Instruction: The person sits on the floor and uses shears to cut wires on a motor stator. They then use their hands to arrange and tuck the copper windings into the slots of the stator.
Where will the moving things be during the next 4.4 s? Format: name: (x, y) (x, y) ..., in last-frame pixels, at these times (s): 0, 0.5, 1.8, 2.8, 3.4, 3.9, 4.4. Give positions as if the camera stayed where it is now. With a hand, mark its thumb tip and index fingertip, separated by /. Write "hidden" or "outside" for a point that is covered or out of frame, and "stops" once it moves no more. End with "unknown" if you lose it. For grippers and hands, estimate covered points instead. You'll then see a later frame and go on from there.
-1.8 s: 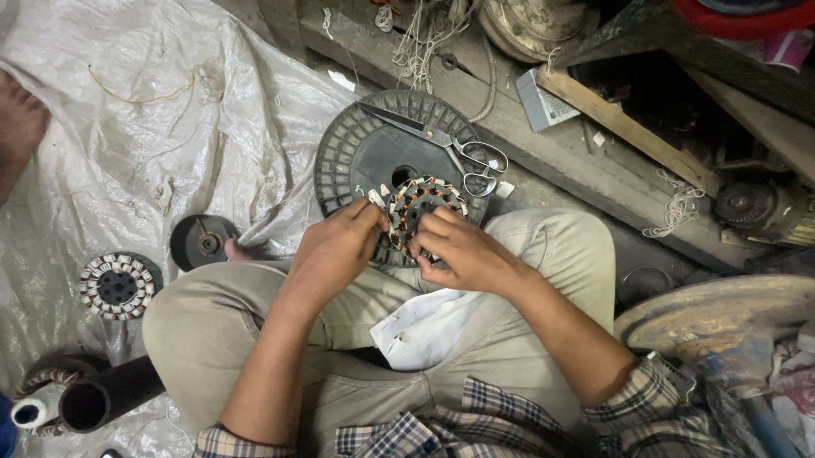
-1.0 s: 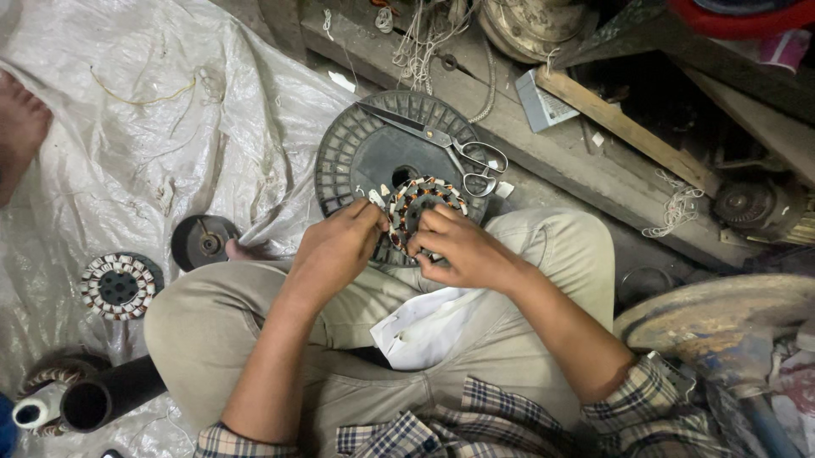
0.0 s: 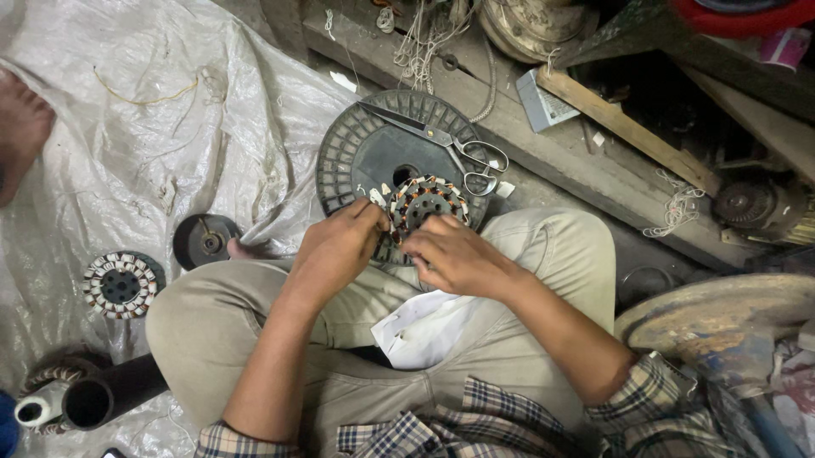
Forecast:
left hand: (376, 230)/(379, 224) (370, 233)/(378, 224) (412, 258)/(406, 255) (405, 266)/(398, 259) (411, 271)/(394, 262) (408, 266)/(401, 261) (394, 256)/(388, 274)
right hand: (413, 264)/(406, 250) (406, 265)/(385, 264) (422, 222)/(423, 216) (422, 224)/(424, 216) (419, 231)/(438, 206) (435, 222)/(450, 235) (446, 225)/(439, 239)

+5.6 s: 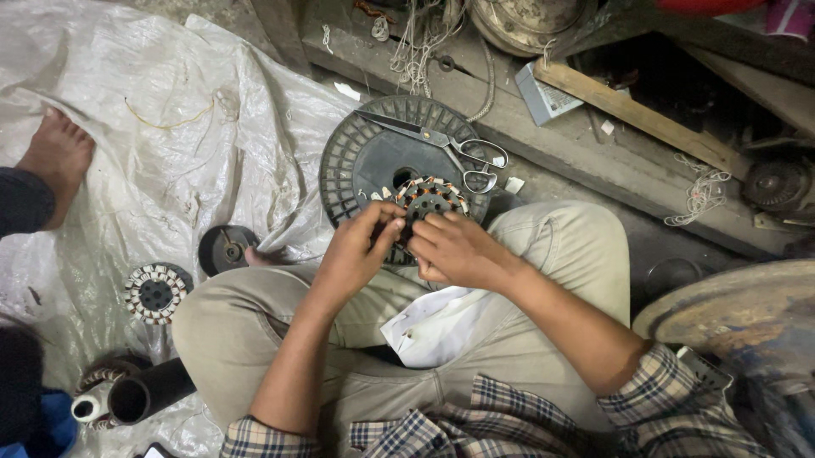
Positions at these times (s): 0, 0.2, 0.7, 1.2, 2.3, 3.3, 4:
left hand: (399, 226)/(397, 214) (399, 225)/(396, 216) (420, 262)/(414, 253) (422, 260)/(415, 250) (420, 266)/(409, 245) (418, 264)/(411, 254) (414, 256)/(404, 249)
right hand: (422, 261)/(424, 250) (423, 257)/(428, 248) (427, 228)/(431, 223) (425, 229)/(429, 222) (425, 226)/(428, 221) (423, 226)/(424, 220) (431, 242)/(412, 219)

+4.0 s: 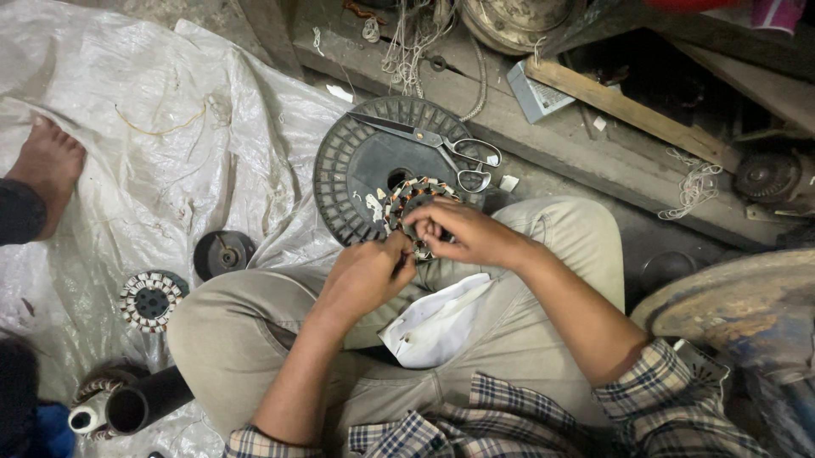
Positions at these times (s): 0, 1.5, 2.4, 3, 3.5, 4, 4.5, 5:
left hand: (411, 259)/(401, 252) (370, 208)/(378, 213) (363, 205)/(373, 209) (366, 203)/(374, 210) (369, 204)/(375, 210) (369, 211)/(377, 216) (421, 276)/(412, 245) (411, 238)/(399, 235)
right hand: (427, 244)/(408, 221) (429, 243)/(425, 238) (410, 280)/(423, 257) (428, 263)/(424, 256) (428, 265)/(416, 252) (422, 277)/(416, 256) (423, 223)/(430, 218) (419, 237)/(418, 231)

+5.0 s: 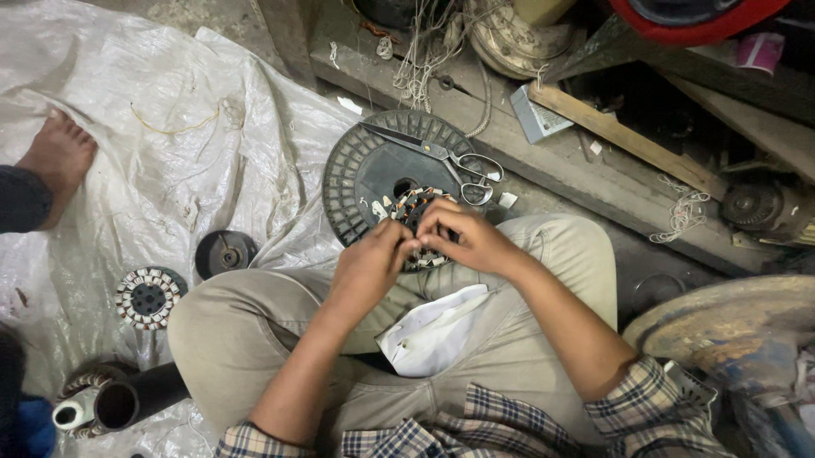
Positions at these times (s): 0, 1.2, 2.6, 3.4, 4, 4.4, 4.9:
left hand: (414, 243)/(402, 239) (387, 216)/(392, 218) (390, 219)/(394, 220) (390, 218)/(394, 220) (408, 237)/(407, 231) (428, 260)/(416, 250) (425, 263)/(411, 257)
right hand: (422, 242)/(422, 236) (423, 268)/(414, 251) (430, 253)/(410, 237) (421, 256)/(418, 249) (429, 236)/(416, 220) (424, 241)/(417, 229) (425, 236)/(420, 229)

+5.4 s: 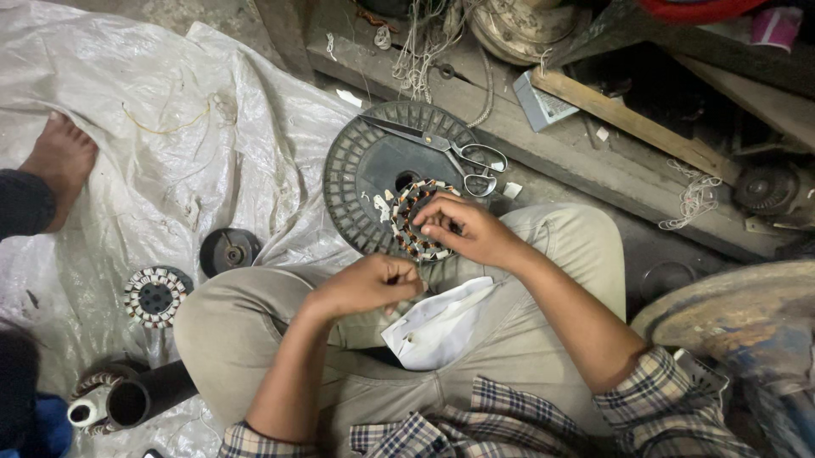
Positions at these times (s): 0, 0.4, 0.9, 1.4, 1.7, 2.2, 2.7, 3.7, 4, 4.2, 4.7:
left hand: (420, 288)/(410, 294) (414, 280)/(418, 243) (421, 258)/(416, 249) (385, 207)/(382, 175) (379, 203)/(383, 192) (380, 208)/(386, 200) stops
right hand: (424, 232)/(419, 224) (424, 230)/(419, 223) (423, 229)/(418, 223) (432, 246)/(427, 236) (418, 271)/(404, 255) (417, 255)/(408, 243) (423, 248)/(424, 240) (427, 261)/(407, 255) (422, 257)/(405, 243) (424, 261)/(404, 244) (434, 259)/(409, 245)

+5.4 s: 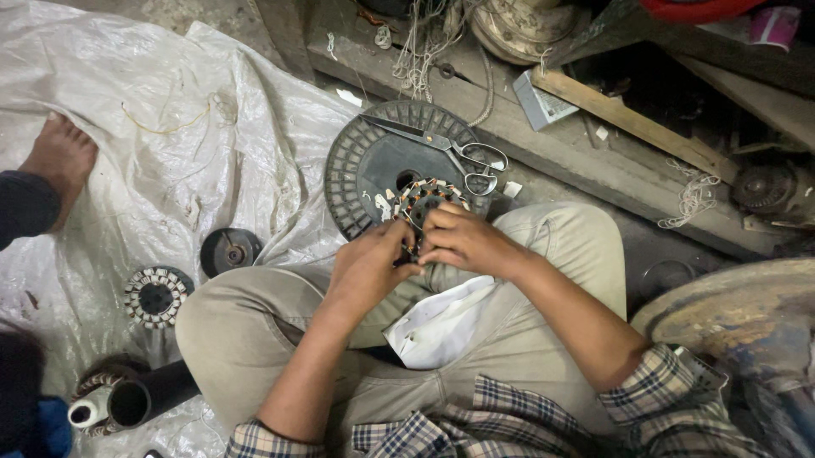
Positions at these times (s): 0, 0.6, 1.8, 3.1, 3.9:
left hand: (421, 275)/(406, 241) (416, 251)/(405, 271) (390, 215)/(398, 211) (399, 231)/(405, 222) (426, 242)/(430, 231)
right hand: (424, 265)/(426, 253) (432, 232)/(435, 228) (436, 266)/(423, 259) (421, 265)/(426, 249) (466, 193)/(480, 143)

